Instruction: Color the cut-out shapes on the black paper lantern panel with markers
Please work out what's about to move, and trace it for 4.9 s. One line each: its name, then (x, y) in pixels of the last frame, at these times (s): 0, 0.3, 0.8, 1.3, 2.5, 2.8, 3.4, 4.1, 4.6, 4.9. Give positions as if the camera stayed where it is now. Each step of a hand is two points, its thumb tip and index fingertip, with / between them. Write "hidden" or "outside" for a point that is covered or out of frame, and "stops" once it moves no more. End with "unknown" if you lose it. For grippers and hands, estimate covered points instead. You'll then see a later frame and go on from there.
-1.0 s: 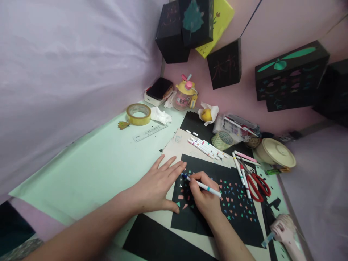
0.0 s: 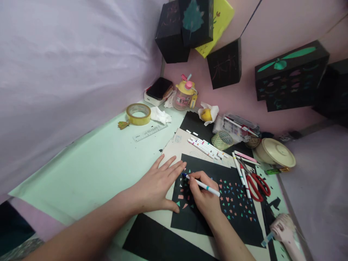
white marker with blue tip: (203, 185) (204, 185) (207, 188) (203, 189) (203, 189) (203, 189) (203, 189) (203, 189) (203, 188) (205, 192)
right hand: (192, 178)/(189, 181) (193, 177)/(190, 181) (194, 180)/(191, 184) (192, 182)/(190, 188) (192, 182)/(190, 188) (192, 181)/(190, 187) (192, 181)/(190, 186) (193, 182)/(190, 188) (193, 181)/(190, 187) (192, 184)/(191, 192)

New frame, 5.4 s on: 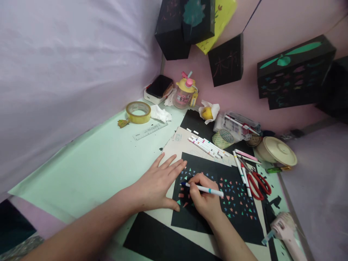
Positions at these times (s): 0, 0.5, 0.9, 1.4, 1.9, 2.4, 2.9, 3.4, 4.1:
white marker with blue tip: (204, 189) (204, 189) (204, 190) (205, 190) (205, 190) (205, 190) (204, 189) (204, 190) (225, 187)
right hand: (193, 182)/(191, 189) (192, 183)/(191, 190) (193, 182)/(191, 190) (193, 183)/(192, 190) (192, 183)/(192, 191) (192, 184)/(191, 191) (192, 184)/(191, 190) (194, 184)/(193, 192) (213, 181)/(209, 185)

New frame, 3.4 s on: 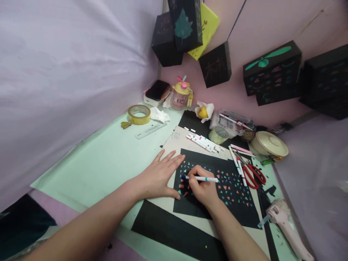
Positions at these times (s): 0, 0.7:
white marker with blue tip: (201, 178) (219, 174)
right hand: (192, 174)/(191, 181) (209, 170)/(206, 174)

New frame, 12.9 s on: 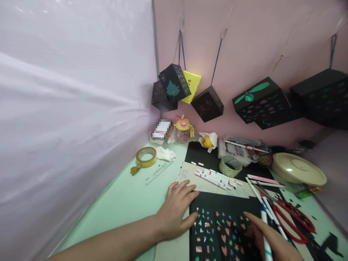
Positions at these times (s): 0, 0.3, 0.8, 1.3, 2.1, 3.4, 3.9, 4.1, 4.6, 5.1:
white marker with blue tip: hidden (258, 237) (244, 237) (230, 240) (230, 241) (272, 233) (266, 237) (267, 232) (274, 229) (302, 243)
black paper lantern panel with colored cut-outs: (242, 232) (242, 232) (239, 246) (228, 251) (223, 256) (209, 232) (206, 225) (206, 223) (206, 219) (209, 216)
left hand: (193, 215)/(201, 195) (195, 215)/(199, 193) (199, 217)/(200, 191) (194, 205)/(194, 187) (191, 203)/(192, 194) (180, 188)/(177, 171) (178, 180)/(177, 179) (179, 180)/(176, 181) (178, 176)/(176, 177) (178, 174)/(176, 171)

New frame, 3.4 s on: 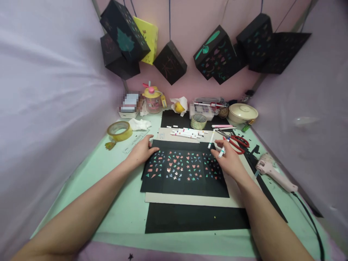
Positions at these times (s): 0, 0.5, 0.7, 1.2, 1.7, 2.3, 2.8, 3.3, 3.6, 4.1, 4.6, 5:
white marker with blue tip: (222, 151) (218, 153) (219, 152) (224, 149) (235, 146) (236, 145) (223, 152) (216, 149) (213, 152) (217, 148) (222, 144) (222, 144)
black paper lantern panel with colored cut-outs: (185, 168) (181, 164) (181, 163) (180, 160) (181, 155) (189, 156) (177, 154) (176, 155) (169, 151) (178, 159) (187, 168) (188, 165)
left hand: (158, 148)/(153, 136) (155, 142)/(154, 142) (155, 141)/(152, 143) (152, 135)/(150, 137) (151, 133)/(150, 132) (157, 143)/(160, 139) (150, 138)/(154, 136) (150, 139)/(155, 136) (146, 133)/(151, 129) unknown
right hand: (212, 150)/(214, 143) (209, 152)/(206, 148) (212, 150)/(210, 143) (214, 146)/(216, 141) (220, 143)/(223, 139) (224, 141)/(227, 140) (221, 151)/(219, 146) (222, 152)/(221, 140) (214, 148)/(214, 141) unknown

